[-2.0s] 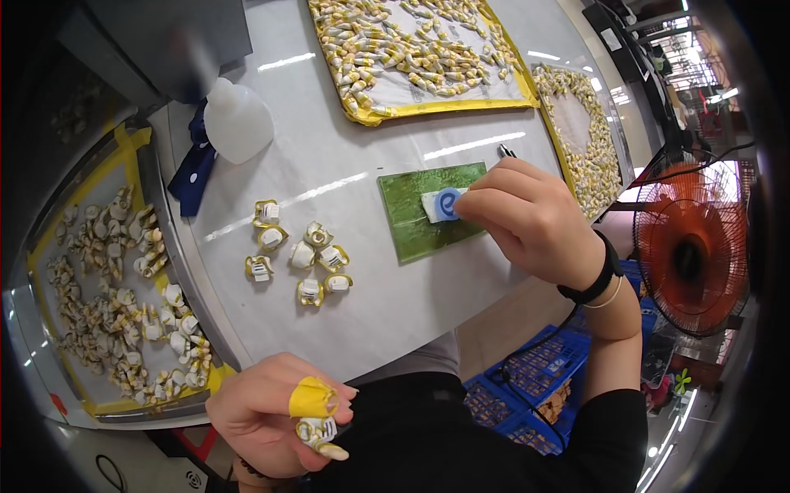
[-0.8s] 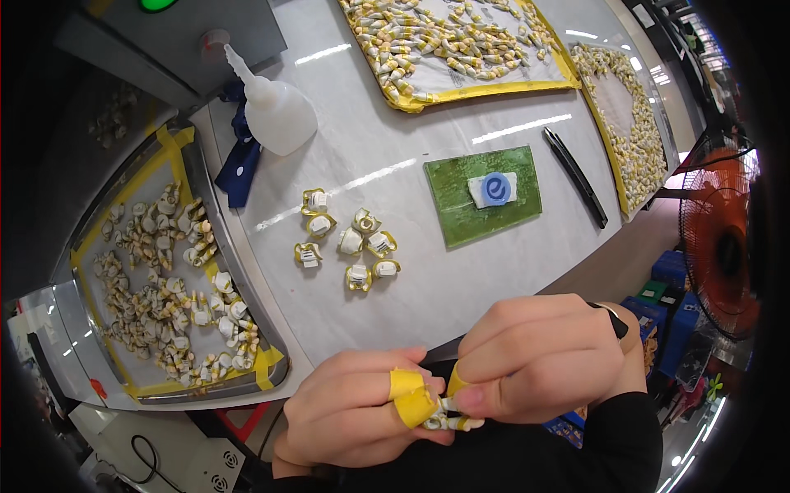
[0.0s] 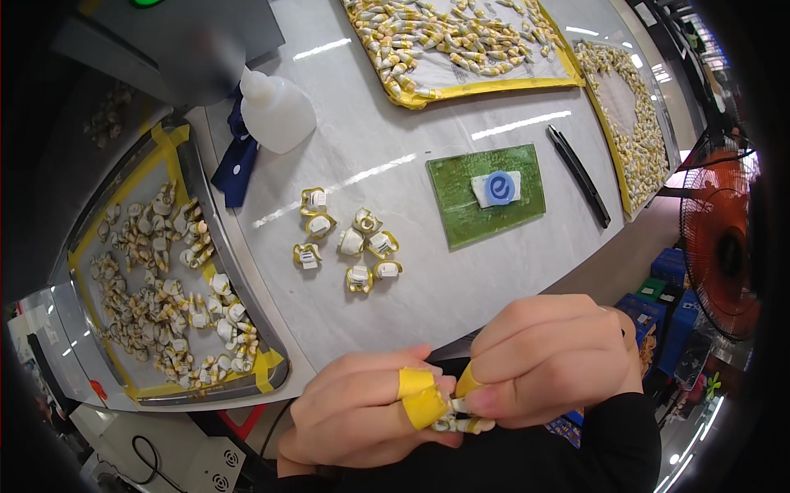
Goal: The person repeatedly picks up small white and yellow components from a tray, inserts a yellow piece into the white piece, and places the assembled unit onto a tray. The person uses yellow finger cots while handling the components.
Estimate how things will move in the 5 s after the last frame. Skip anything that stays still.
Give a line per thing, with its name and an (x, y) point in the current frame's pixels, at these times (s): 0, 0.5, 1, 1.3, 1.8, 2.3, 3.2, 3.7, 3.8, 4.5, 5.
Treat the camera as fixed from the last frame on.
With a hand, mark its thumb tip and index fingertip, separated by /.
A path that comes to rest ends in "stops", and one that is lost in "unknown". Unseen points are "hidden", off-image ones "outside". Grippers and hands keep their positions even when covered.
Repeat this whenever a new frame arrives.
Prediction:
white and yellow figurine torso with one arm: (446, 420) (432, 399) (448, 408) (428, 421) hidden hidden hidden hidden hidden hidden hidden
white and yellow figurine arm: (459, 404) (452, 414) (466, 423) (440, 431) hidden hidden hidden hidden hidden hidden hidden
white and yellow figurine torso: (306, 256) (306, 256) (306, 256) (306, 256) (306, 256) (309, 311) (324, 420) (328, 368) (327, 345) (359, 387) (399, 378)
left hand: (469, 423)/(448, 391) (434, 417)/(423, 364) (444, 422)/(442, 383) (420, 426)/(414, 395) (99, 229)/(88, 198) (312, 282)/(313, 259) (332, 405)/(338, 381) (347, 364)/(343, 325) (336, 348)/(327, 296) (386, 410)/(376, 318) (367, 386)/(416, 340)
right hand: (483, 398)/(477, 385) (472, 395)/(467, 383) (460, 420)/(465, 399) (455, 425)/(451, 401) (510, 377)/(515, 352) (570, 322)/(584, 308) (540, 90)/(532, 85) (537, 205)/(524, 190) (535, 206)/(522, 191) (529, 200)/(515, 188) (505, 314)/(512, 329)

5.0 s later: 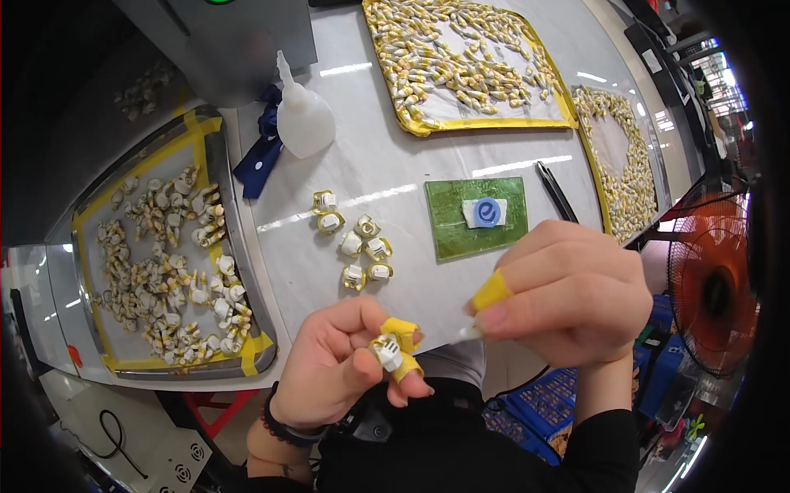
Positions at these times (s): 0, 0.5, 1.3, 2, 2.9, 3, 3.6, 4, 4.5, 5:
white and yellow figurine torso: (386, 352) (406, 369) (428, 386) (432, 368) (408, 421) (404, 424) (395, 412) (387, 396) (395, 397) (431, 401)
white and yellow figurine arm: (467, 332) (408, 345) (432, 365) (450, 379) (421, 436) (417, 438) (418, 433) (416, 408) (424, 409) (458, 408)
white and yellow figurine arm: hidden hidden hidden hidden hidden hidden (502, 222) (495, 254) (479, 308) (452, 380)
left hand: (355, 361)/(402, 336) (362, 354)/(434, 353) (391, 362)/(458, 370) (440, 397)/(437, 349) (419, 454)/(423, 395) (418, 457)/(421, 396) (412, 453)/(389, 381) (427, 437)/(376, 365) (434, 433)/(388, 369) (449, 417)/(436, 380)
right hand: (484, 308)/(489, 317) (437, 324)/(424, 327) (444, 355)/(437, 353) (472, 383)/(467, 370) (599, 112)/(604, 108) (598, 112)/(604, 107) (532, 236)/(519, 217) (524, 237)/(512, 221) (518, 255)/(512, 243) (472, 369)/(469, 366)

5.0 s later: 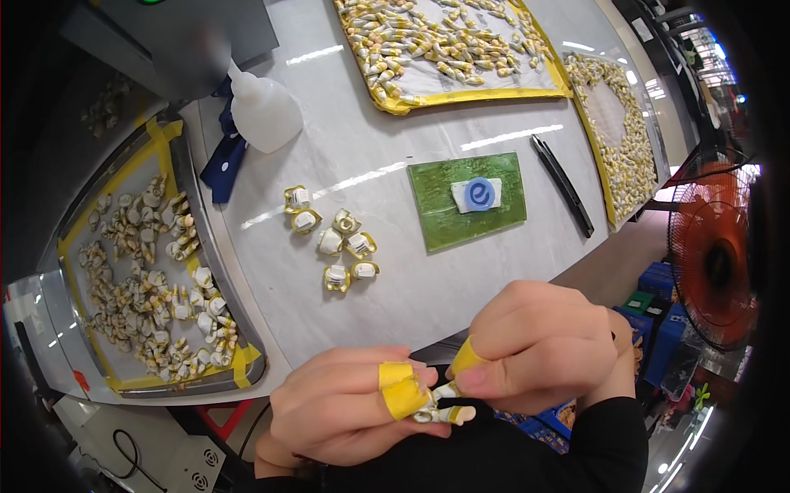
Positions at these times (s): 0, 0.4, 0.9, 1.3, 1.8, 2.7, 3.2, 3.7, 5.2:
white and yellow figurine torso: (426, 410) (430, 413) (433, 415) (425, 393) (432, 408) hidden hidden hidden hidden
white and yellow figurine arm: (457, 414) (457, 419) (458, 420) (449, 414) (435, 419) hidden hidden hidden hidden
white and yellow figurine arm: (447, 391) (442, 398) (444, 400) (444, 391) (448, 428) hidden hidden hidden hidden
white and yellow figurine torso: (305, 221) (305, 221) (305, 221) (305, 221) (305, 221) (305, 221) (286, 301) (304, 443) (391, 352)
left hand: (448, 422)/(430, 388) (451, 416)/(432, 390) (452, 417)/(435, 395) (444, 393)/(423, 371) (431, 425)/(426, 391) (264, 293)/(270, 243) (287, 319)/(271, 303) (334, 447)/(346, 407) (365, 355)/(406, 323)
right hand: (468, 376)/(464, 376) (462, 391)/(469, 382) (467, 395)/(463, 383) (459, 393)/(460, 382) (450, 426)/(449, 406) (494, 368)/(507, 341) (588, 222)/(597, 212) (475, 83)/(476, 73) (463, 325)/(472, 324)

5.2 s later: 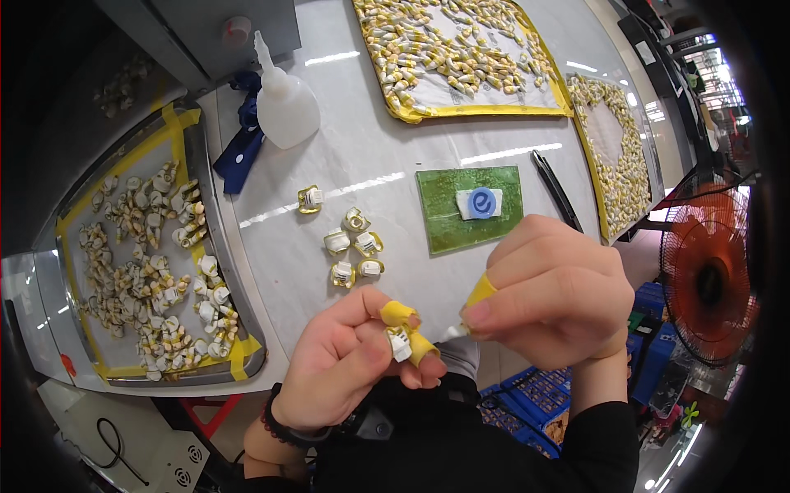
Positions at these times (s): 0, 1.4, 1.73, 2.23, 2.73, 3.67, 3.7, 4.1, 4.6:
white and yellow figurine torso: (397, 343) (428, 377) (428, 386) (436, 397) (431, 359) (387, 393) (384, 392) (377, 387) (375, 393)
white and yellow figurine arm: (454, 332) (429, 355) (435, 367) (446, 374) (451, 369) (380, 408) (378, 406) (375, 402) (385, 409)
white and yellow figurine arm: hidden hidden hidden hidden hidden hidden hidden (622, 142) (577, 189)
left hand: (372, 345)/(410, 318) (415, 356)/(429, 367) (414, 361)/(435, 377) (426, 365)/(451, 415) (427, 378)/(432, 324) (380, 427)/(360, 349) (379, 426)/(358, 350) (393, 416)/(364, 368) (389, 436)/(373, 359)
right hand: (466, 319)/(476, 314) (462, 355)/(457, 340) (454, 354)/(450, 359) (465, 344)/(459, 345) (481, 367)/(471, 369) (618, 156)/(618, 151) (619, 157)/(619, 154) (624, 155)/(625, 149) (596, 165)/(592, 154)

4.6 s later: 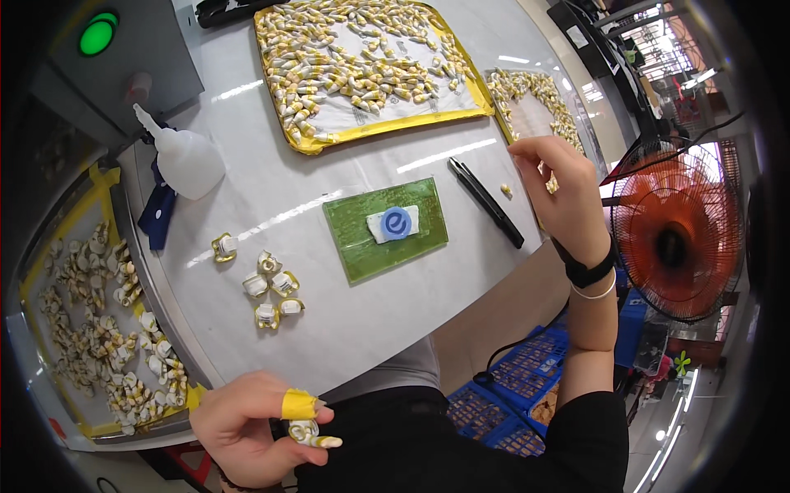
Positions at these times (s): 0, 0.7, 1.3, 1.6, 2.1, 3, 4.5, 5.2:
white and yellow figurine torso: (302, 431) (302, 433) (299, 448) (304, 440) (322, 433) (371, 437) (378, 424) (385, 421)
white and yellow figurine arm: (327, 441) (327, 445) (326, 462) (334, 454) (355, 438) (392, 441) (386, 432) (392, 428)
white and yellow figurine arm: (506, 190) (542, 204) (506, 238) (478, 262) (410, 314) (364, 417) (397, 443) (402, 438)
left hand: (337, 466)/(306, 396) (334, 472)/(305, 400) (327, 479)/(287, 413) (337, 478)/(290, 409) (363, 442)/(320, 405) (381, 440)/(365, 420) (388, 437)/(371, 401) (388, 430)/(373, 404)
right hand: (525, 161)/(519, 151) (523, 191)/(513, 182) (442, 243)/(424, 227) (439, 236)/(420, 227) (423, 310)/(415, 300) (384, 420)/(376, 408) (377, 422)/(386, 413) (390, 429)/(396, 411)

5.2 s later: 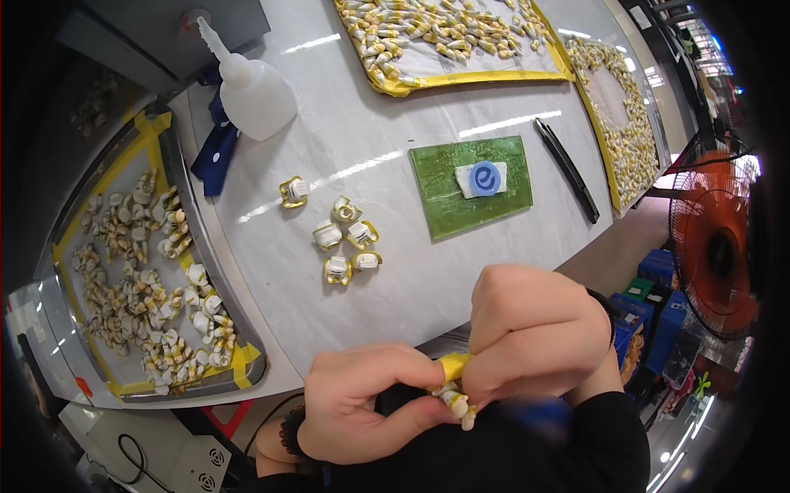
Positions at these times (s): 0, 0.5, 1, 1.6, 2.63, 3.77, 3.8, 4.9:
white and yellow figurine torso: (453, 399) (187, 374) hidden hidden hidden hidden hidden hidden
white and yellow figurine arm: (459, 408) (205, 387) hidden hidden hidden hidden hidden hidden
white and yellow figurine arm: (468, 419) (209, 388) hidden hidden hidden hidden hidden hidden
white and yellow figurine torso: (293, 191) (293, 191) (289, 297) outside hidden (421, 340) (421, 338) (438, 375)
white and yellow figurine arm: hidden hidden hidden (517, 53) (489, 186) (438, 362) (433, 363) hidden
left hand: (452, 408)/(442, 379) (201, 383)/(181, 350) (277, 224)/(286, 203) outside/(335, 491) (303, 387)/(336, 313) (384, 351)/(437, 312) (384, 350)/(437, 313) (410, 338)/(429, 361)
right hand: (460, 408)/(470, 390) (490, 393)/(494, 365) (525, 364)/(546, 339) (518, 54)/(513, 46) (509, 196)/(510, 189) (470, 340)/(455, 358) (465, 343)/(450, 362) (465, 359)/(453, 339)

